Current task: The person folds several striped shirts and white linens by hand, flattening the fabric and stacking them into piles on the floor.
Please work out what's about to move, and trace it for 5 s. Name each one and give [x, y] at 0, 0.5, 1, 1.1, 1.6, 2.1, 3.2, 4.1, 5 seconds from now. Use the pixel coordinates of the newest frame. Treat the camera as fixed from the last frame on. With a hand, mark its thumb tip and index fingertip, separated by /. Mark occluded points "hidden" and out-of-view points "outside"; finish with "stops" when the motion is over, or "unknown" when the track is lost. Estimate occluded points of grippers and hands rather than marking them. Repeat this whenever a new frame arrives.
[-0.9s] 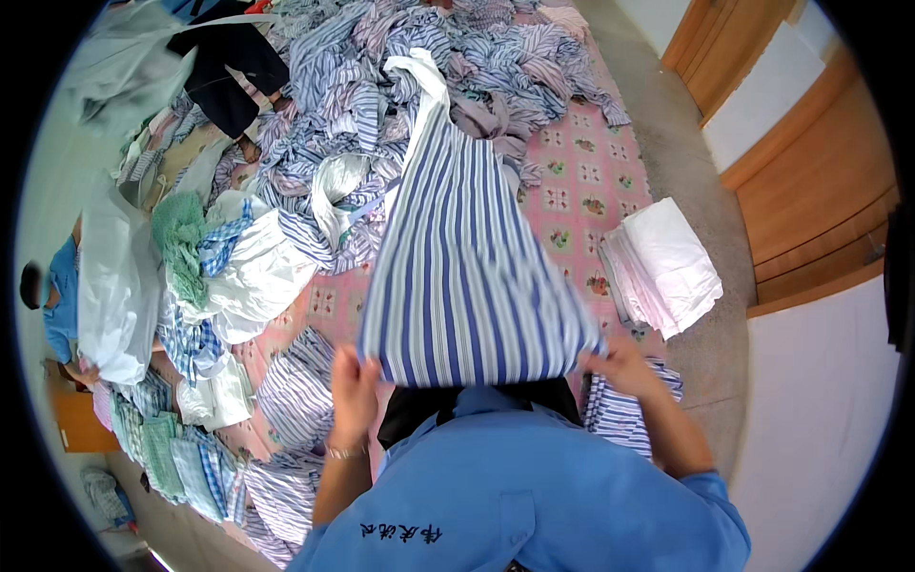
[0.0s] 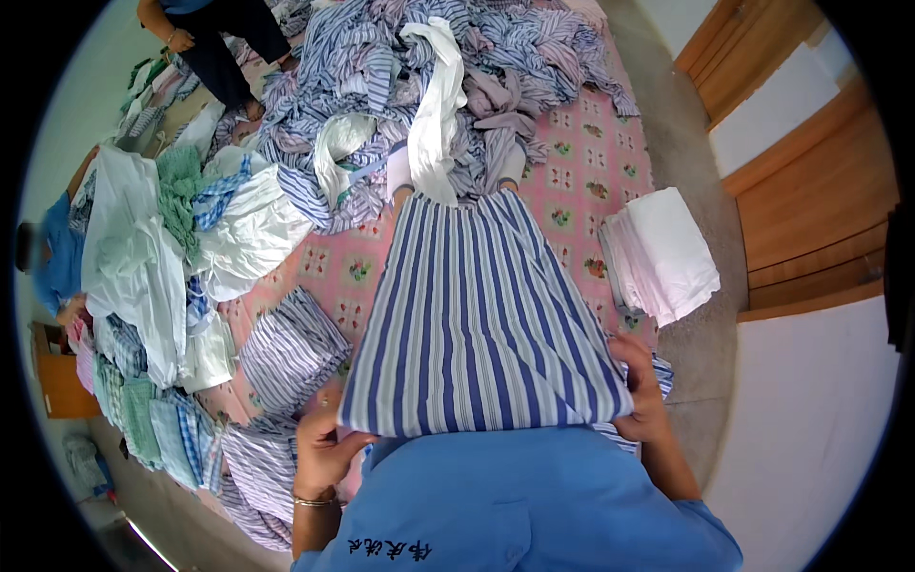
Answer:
blue and white striped cloth: [472, 322] [463, 296] [479, 278] [476, 298] [460, 361] [449, 375] [501, 254] [629, 392] [635, 379]
left hand: [377, 445]/[368, 422] [272, 259]/[248, 269] [262, 316]/[270, 295] [328, 413]/[333, 388] [344, 481]/[344, 479] [354, 508]/[355, 509] [349, 254]/[332, 218] [502, 216]/[505, 207] [358, 219]/[369, 212]
right hand: [601, 410]/[597, 399] [673, 292]/[662, 259] [723, 348]/[704, 322] [653, 409]/[641, 398] [641, 424]/[632, 409] [658, 417]/[644, 403] [466, 313]/[466, 273] [596, 410]/[593, 404] [471, 181]/[480, 179]

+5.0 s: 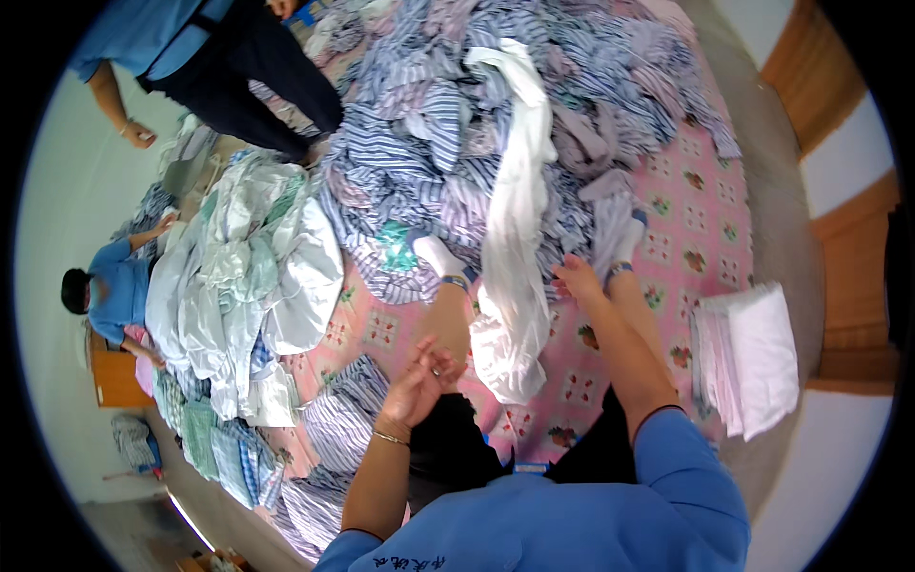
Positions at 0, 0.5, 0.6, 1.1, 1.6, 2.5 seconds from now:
white linen cloth: [516, 229] [516, 247] [532, 276] [560, 394] [534, 295] [521, 359]
left hand: [419, 361]/[433, 339] [502, 412]/[500, 376] [526, 443]/[529, 413] [430, 444]/[422, 430] [197, 320]/[159, 293] [377, 382]/[382, 370]
right hand: [556, 266]/[565, 257] [486, 405]/[474, 388] [501, 435]/[493, 417] [713, 448]/[761, 401] unknown

